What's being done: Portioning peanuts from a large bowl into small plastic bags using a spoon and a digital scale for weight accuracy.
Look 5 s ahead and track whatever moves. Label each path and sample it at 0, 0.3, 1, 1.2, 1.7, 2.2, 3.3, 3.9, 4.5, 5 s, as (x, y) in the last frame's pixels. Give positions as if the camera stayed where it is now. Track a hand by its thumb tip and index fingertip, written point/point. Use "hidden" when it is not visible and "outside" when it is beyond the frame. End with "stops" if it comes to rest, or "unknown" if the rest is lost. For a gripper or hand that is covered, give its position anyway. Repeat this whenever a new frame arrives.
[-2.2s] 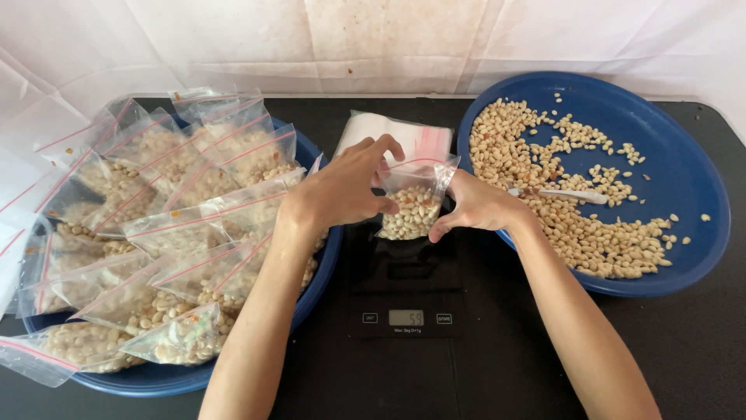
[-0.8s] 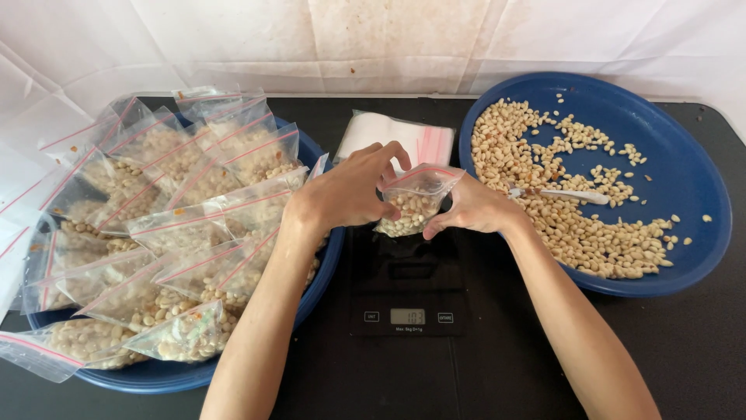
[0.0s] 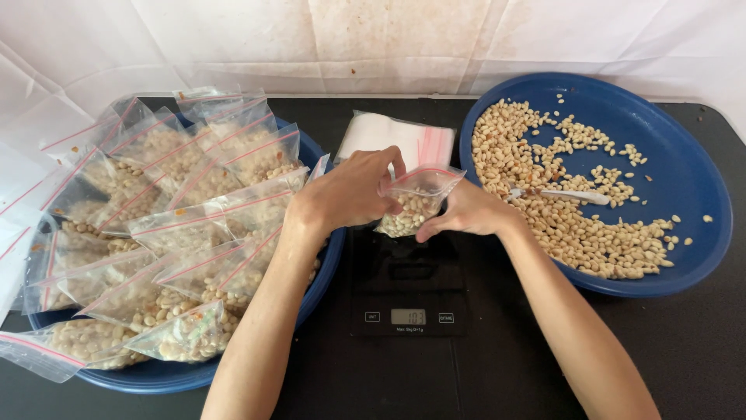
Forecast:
left hand: (395, 214)/(395, 185) (392, 199)/(394, 184) (393, 194)/(395, 186) (388, 191)/(392, 184) (398, 214)/(399, 178) (399, 208)/(401, 176) (406, 191)/(411, 188) (411, 180)/(414, 177) (400, 183)/(397, 176) (390, 185)/(395, 182)
right hand: (415, 244)/(397, 190) (438, 208)/(430, 167) (450, 187)/(452, 182) (451, 183)/(452, 180) (450, 199)/(447, 176) (444, 197)/(439, 171) (431, 189)/(434, 184) (427, 173)/(427, 181) (440, 166)/(444, 168) (445, 176)/(451, 178)

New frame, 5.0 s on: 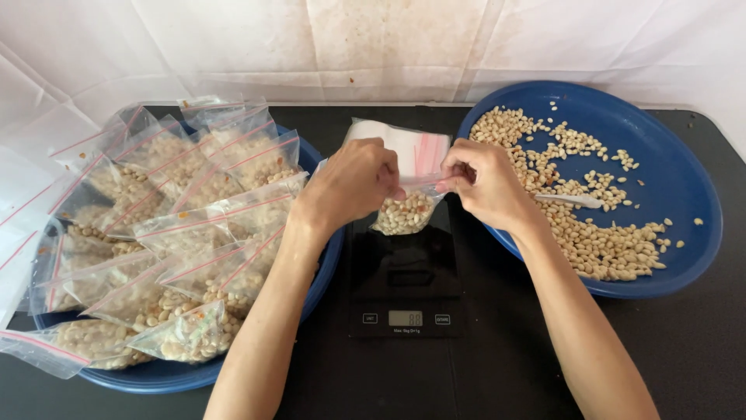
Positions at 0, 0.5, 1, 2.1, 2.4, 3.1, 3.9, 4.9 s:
zip bag filled with peanuts: (407, 208) (414, 214) (405, 203) (251, 314) (271, 306) (257, 312) stops
zip bag filled with peanuts: (114, 178) (114, 178) (114, 178) (114, 178) (114, 178) (118, 183) (127, 180) (178, 153)
left hand: (387, 190)/(391, 187) (420, 190)/(412, 194) (397, 176)/(398, 183) (182, 322)/(189, 323) (225, 333)/(216, 314) (80, 206)/(127, 203) (150, 150)/(126, 158) (135, 148)/(166, 118)
right hand: (440, 181)/(445, 183) (434, 182)/(437, 193) (430, 181)/(442, 183) (265, 366)/(264, 307) (271, 326)/(257, 290) (324, 317)/(326, 310) (342, 357)/(333, 358) (339, 362)/(331, 361)

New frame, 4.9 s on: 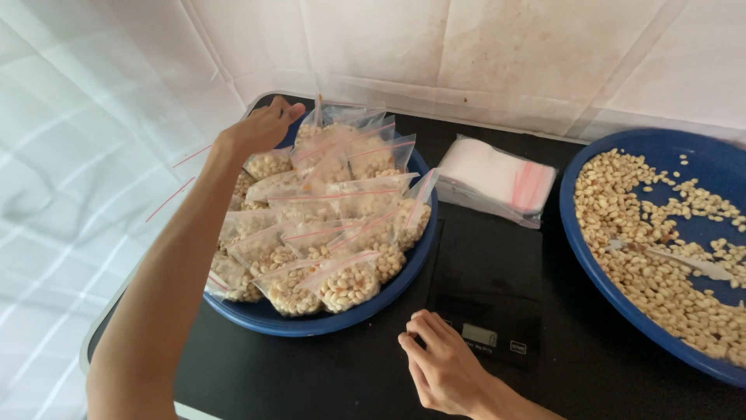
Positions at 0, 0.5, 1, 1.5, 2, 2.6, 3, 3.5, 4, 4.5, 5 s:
zip bag filled with peanuts: (221, 169) (221, 169) (221, 169) (235, 165) (230, 165) (244, 175) stops
zip bag filled with peanuts: (186, 208) (186, 208) (186, 208) (186, 208) (186, 208) (186, 208) (207, 212) (213, 225) (221, 218) stops
zip bag filled with peanuts: (303, 134) (311, 136) (331, 141) stops
left hand: (275, 124)/(302, 104) (322, 107)/(329, 98) (344, 119)/(347, 127) (253, 139)/(250, 126) (214, 141)/(214, 139) (231, 159)/(209, 171) (203, 216)/(200, 193) (228, 213)/(222, 227) (213, 213)/(218, 226) (235, 184)/(213, 154) (487, 238)/(505, 195)
right hand: (409, 349)/(402, 345) (408, 347)/(402, 347) (405, 349)/(403, 348) (403, 354)/(401, 350) (403, 354)/(400, 350) (403, 354)/(401, 350) (402, 354)/(400, 350) (402, 354)/(398, 350) (405, 356)/(400, 349) (479, 234)/(467, 222) (491, 203)/(485, 195)

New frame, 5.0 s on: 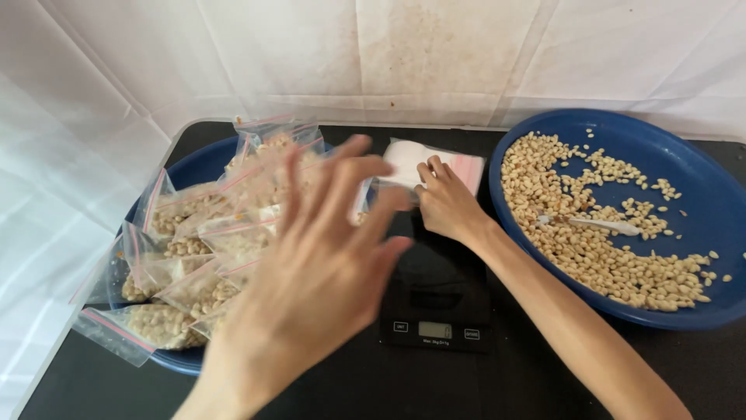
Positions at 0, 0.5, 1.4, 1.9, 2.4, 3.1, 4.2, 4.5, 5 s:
clear zip bag: hidden hidden (494, 150) (493, 167) (470, 181) (469, 183) (467, 166) (493, 174) (476, 185)
left hand: (403, 242)/(409, 199) (511, 188)/(515, 175) (478, 215)/(476, 166) (462, 182)/(473, 180) (480, 189)/(476, 183) (471, 177)/(463, 191) (461, 182)/(448, 188) (510, 228)/(498, 123) (482, 202)/(483, 162)
right hand: (429, 201)/(423, 194) (406, 188)/(404, 150) (508, 128)/(506, 144) (513, 130)/(511, 148) (474, 176)/(478, 179) (463, 177)/(482, 192) (498, 175)/(490, 138) (500, 182)/(500, 126) (605, 222)/(606, 213)

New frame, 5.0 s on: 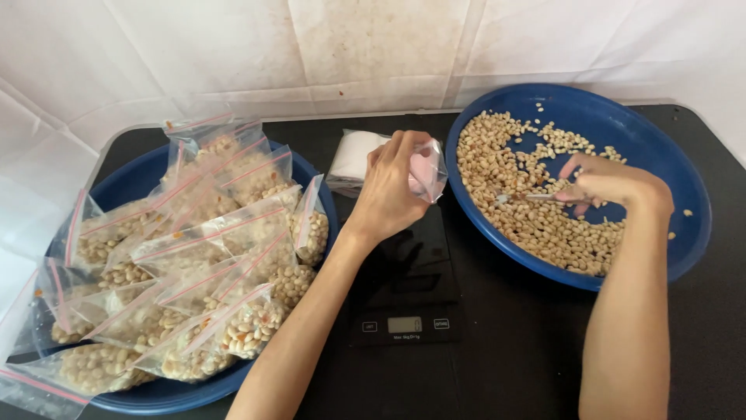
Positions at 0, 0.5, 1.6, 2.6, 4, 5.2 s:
clear zip bag: (427, 171) (436, 188) (439, 183) (428, 168) (450, 180) (443, 174)
metal spoon: (542, 197) (563, 163) (469, 155) (573, 112) (556, 163) (544, 122)
left hand: (435, 188)/(430, 146) (432, 205)/(434, 162) (476, 223)/(439, 162) (431, 189)/(421, 147) (469, 197)/(454, 152) (468, 189)/(441, 160)
right hand: (558, 194)/(558, 184) (591, 152)/(587, 146) (469, 127)/(468, 139) (635, 95)/(627, 102) (596, 149)/(587, 152) (613, 88)/(589, 82)

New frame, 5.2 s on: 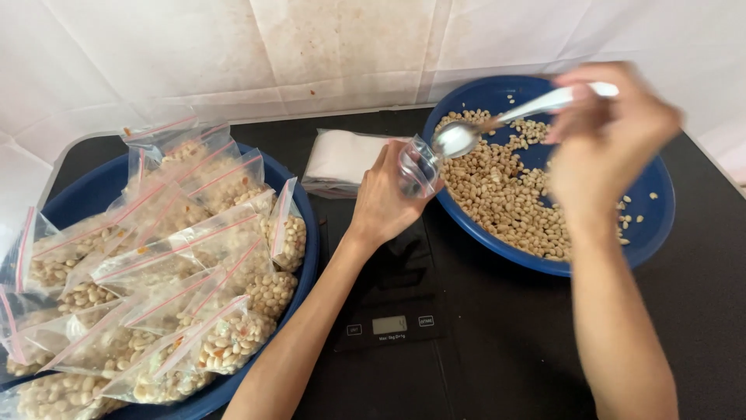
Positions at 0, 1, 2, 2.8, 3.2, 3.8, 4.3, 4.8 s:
clear zip bag: (418, 170) (423, 173) (431, 181) (433, 179) (430, 179) (432, 182) stops
metal spoon: (513, 114) (534, 169) (516, 150) (569, 135) (631, 156) (544, 177) (535, 173) (537, 157)
left hand: (444, 184)/(415, 156) (446, 189)/(422, 153) (456, 191)/(433, 155) (456, 195)/(431, 159) (455, 194)/(429, 159) (456, 197)/(431, 163) (458, 198)/(435, 150) (459, 200)/(434, 154)
right hand: (578, 78)/(555, 72) (558, 158)/(554, 163) (576, 125)/(568, 127) (643, 99)/(625, 98) (696, 171)/(686, 162) (576, 164)/(570, 165) (573, 160)/(567, 164) (592, 136)/(585, 141)

